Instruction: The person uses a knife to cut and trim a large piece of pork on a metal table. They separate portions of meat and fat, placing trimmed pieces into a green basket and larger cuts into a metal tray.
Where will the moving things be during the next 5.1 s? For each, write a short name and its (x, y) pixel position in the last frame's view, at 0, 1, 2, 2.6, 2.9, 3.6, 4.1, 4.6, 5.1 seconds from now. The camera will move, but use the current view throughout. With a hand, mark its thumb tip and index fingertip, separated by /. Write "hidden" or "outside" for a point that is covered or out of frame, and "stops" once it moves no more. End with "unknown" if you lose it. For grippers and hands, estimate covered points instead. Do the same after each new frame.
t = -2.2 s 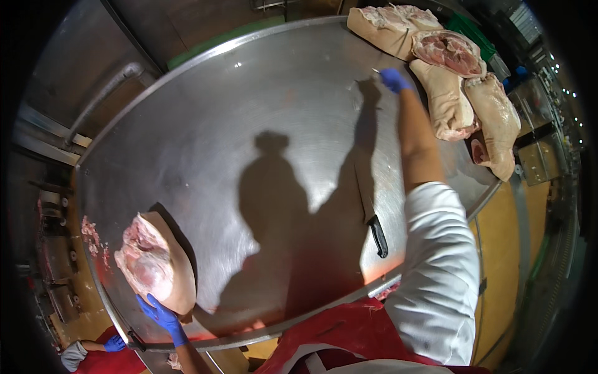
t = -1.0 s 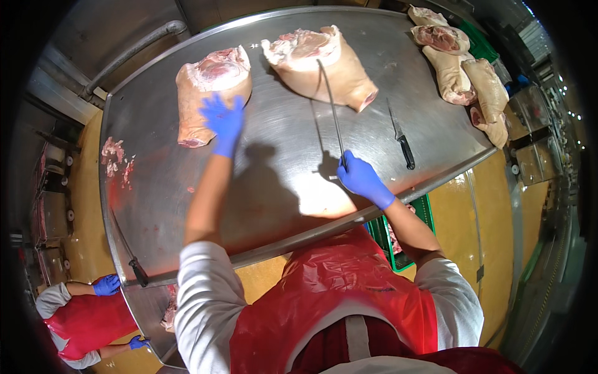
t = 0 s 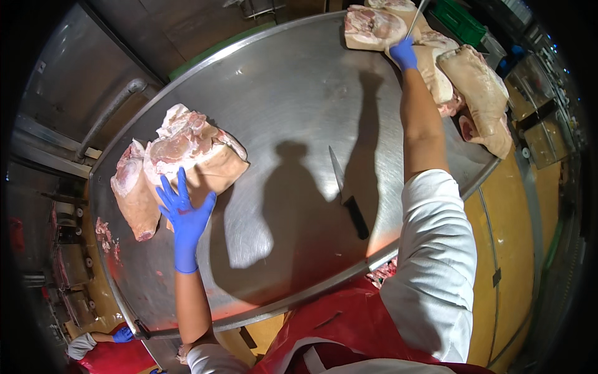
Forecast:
large skin-on pork leg: (194, 161) (187, 162) (187, 162) (187, 162) (187, 162) (187, 162) (187, 166) (220, 229) (245, 247)
pork leg with wide cut face: (374, 28) (292, 103) (272, 130) stops
long metal meat hook: (416, 19) (350, 147) (221, 364) hidden hidden hidden hidden hidden hidden
black-handled butcher knife: (347, 196) (347, 196) (347, 196) (347, 196) (347, 196) (345, 195) (304, 167) (221, 135) (245, 187)
left hand: (210, 194)/(177, 166) (208, 185)/(172, 166) (189, 366)/(195, 362) (190, 333)/(195, 334) (183, 328)/(184, 331) (162, 279)/(159, 274) (155, 141)/(157, 142) (184, 250)/(164, 241) (187, 250)/(176, 229)
right hand: (373, 53)/(375, 54) (362, 205)/(363, 202) (223, 346)/(217, 341) (229, 326)/(228, 320) (239, 326)/(238, 319) (346, 211)/(356, 194) (295, 188)/(301, 180) (223, 160)/(225, 147) (245, 203)/(246, 200)

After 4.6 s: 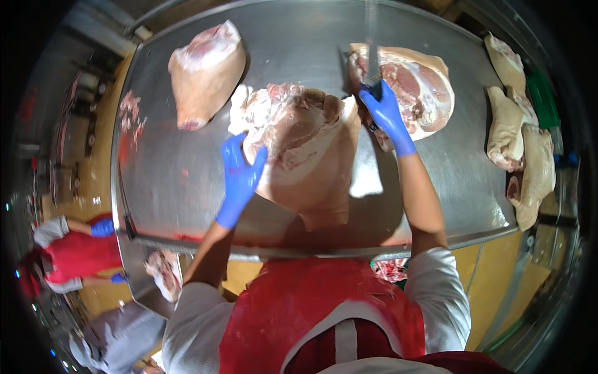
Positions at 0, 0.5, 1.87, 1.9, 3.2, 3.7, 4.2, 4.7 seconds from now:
large skin-on pork leg: (301, 150) (306, 181) (274, 185) (275, 185) (281, 178) (279, 179) (276, 173) (278, 169)
black-handled butcher knife: (372, 70) (369, 125) hidden hidden (340, 169) (325, 169) (328, 169) (375, 187)
left hand: (260, 153)/(244, 131) (257, 153)/(259, 125) (274, 218)/(261, 200) (277, 224)/(261, 204) (297, 136)/(303, 128) (308, 132)/(321, 126) (299, 122)/(310, 119) (274, 94)/(279, 87)
right hand: (362, 93)/(366, 82) (352, 142)/(352, 139) (355, 188)/(320, 181) (356, 184)/(319, 182) (360, 183)/(345, 163) (362, 193)/(332, 169) (356, 197)/(337, 165) (405, 205)/(404, 178)

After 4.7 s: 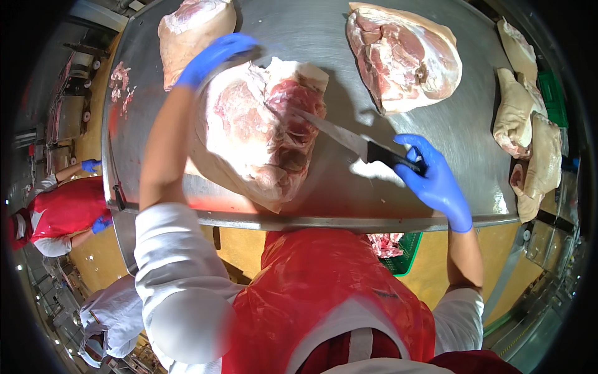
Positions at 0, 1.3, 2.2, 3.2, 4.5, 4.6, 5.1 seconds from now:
large skin-on pork leg: (259, 131) (328, 128) (335, 134) (327, 137) (332, 127) (327, 131) (278, 131)
black-handled butcher knife: (364, 149) (296, 206) (309, 301) (300, 254) (408, 237) (361, 191) (346, 119)
left hand: (252, 53)/(258, 45) (284, 140)/(280, 140) (286, 158)/(288, 154) (304, 161)/(299, 160) (275, 132)/(284, 128) (275, 151)/(280, 147) (278, 170)/(280, 163)
right hand: (399, 169)/(398, 139) (393, 253)/(362, 247) (360, 365)/(349, 335) (325, 296)/(322, 287) (403, 231)/(427, 219) (348, 202)/(368, 172) (353, 115)/(315, 98)

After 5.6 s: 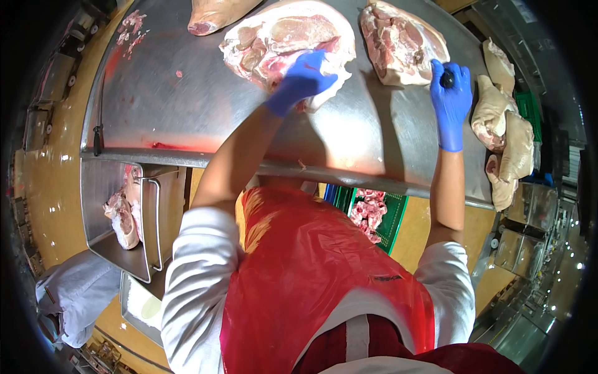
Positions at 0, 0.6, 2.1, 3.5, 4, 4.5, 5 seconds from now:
large skin-on pork leg: (290, 49) (300, 51) (321, 69) (307, 46) (307, 48) (318, 58) (320, 59)
black-handled butcher knife: (447, 79) (416, 75) (342, 90) (358, 81) (332, 107) (336, 120) (320, 112)
left hand: (334, 81)/(329, 53) (312, 64)/(315, 41) (345, 53)/(341, 39) (341, 95)/(346, 73) (327, 147)/(345, 134) (275, 43)/(282, 29) (270, 48)/(280, 38)
right hand: (433, 63)/(443, 67) (411, 89)/(407, 74) (350, 131)/(346, 97) (347, 77)/(348, 81) (319, 97)/(316, 75) (325, 103)/(343, 77) (311, 100)/(333, 90)

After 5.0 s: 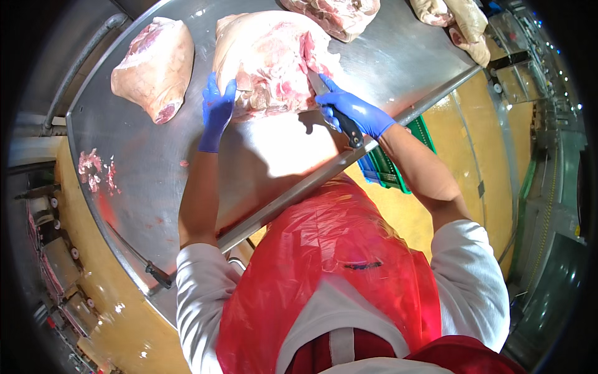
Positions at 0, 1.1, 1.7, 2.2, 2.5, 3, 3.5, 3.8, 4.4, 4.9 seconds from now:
large skin-on pork leg: (273, 64) (266, 66) (269, 55) (266, 56) (265, 55) (279, 55) (275, 79) (268, 104) stops
black-handled butcher knife: (330, 104) (335, 114) (331, 112) (352, 69) (330, 79) (371, 73) (305, 23) (277, 26) (330, 87) (302, 78)
left hand: (228, 90)/(228, 75) (247, 107)/(228, 102) (278, 93)/(258, 90) (263, 103)/(252, 96) (263, 102)/(256, 98) (222, 59)/(208, 50) (247, 94)/(220, 87) (268, 69)/(266, 60) (269, 79)/(265, 77) (266, 80)/(261, 74)
right hand: (320, 101)/(318, 79) (329, 116)/(315, 85) (324, 102)/(316, 85) (348, 81)/(350, 74) (331, 85)/(335, 83) (367, 76)/(368, 76) (300, 23)/(300, 24) (278, 26)/(279, 25) (343, 91)/(312, 69) (323, 92)/(297, 75)

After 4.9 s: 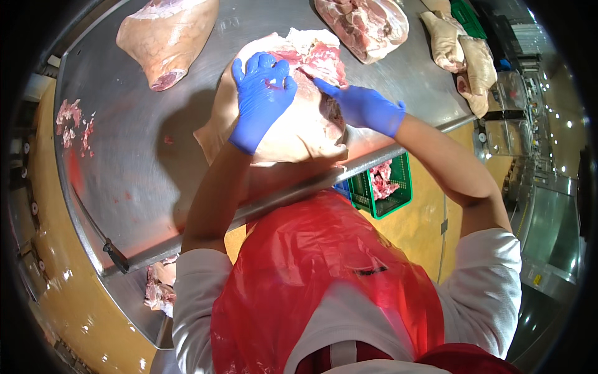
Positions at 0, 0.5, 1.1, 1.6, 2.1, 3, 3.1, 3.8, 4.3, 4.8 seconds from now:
large skin-on pork leg: (279, 101) (288, 99) (294, 94) (297, 109) (295, 105) (295, 105) (294, 106) (272, 75) (277, 66) (279, 79)
black-handled butcher knife: (322, 87) (315, 85) (346, 100) (370, 125) (442, 135) (419, 144) (428, 138) (320, 53) (327, 52) (446, 51)
left hand: (289, 77)/(286, 69) (292, 82)/(292, 72) (318, 101)/(317, 90) (318, 116)/(318, 103) (329, 130)/(324, 115) (319, 140)/(314, 124) (310, 145)/(298, 126) (215, 48)/(213, 38) (313, 83)/(310, 76) (297, 98)/(291, 82)
right hand: (339, 108)/(318, 82) (329, 106)/(329, 108) (358, 128)/(357, 107) (392, 151)/(401, 154) (483, 190)/(468, 169) (423, 165)/(431, 164) (428, 150)/(436, 153) (319, 56)/(322, 52) (329, 60)/(331, 55) (464, 34)/(463, 31)

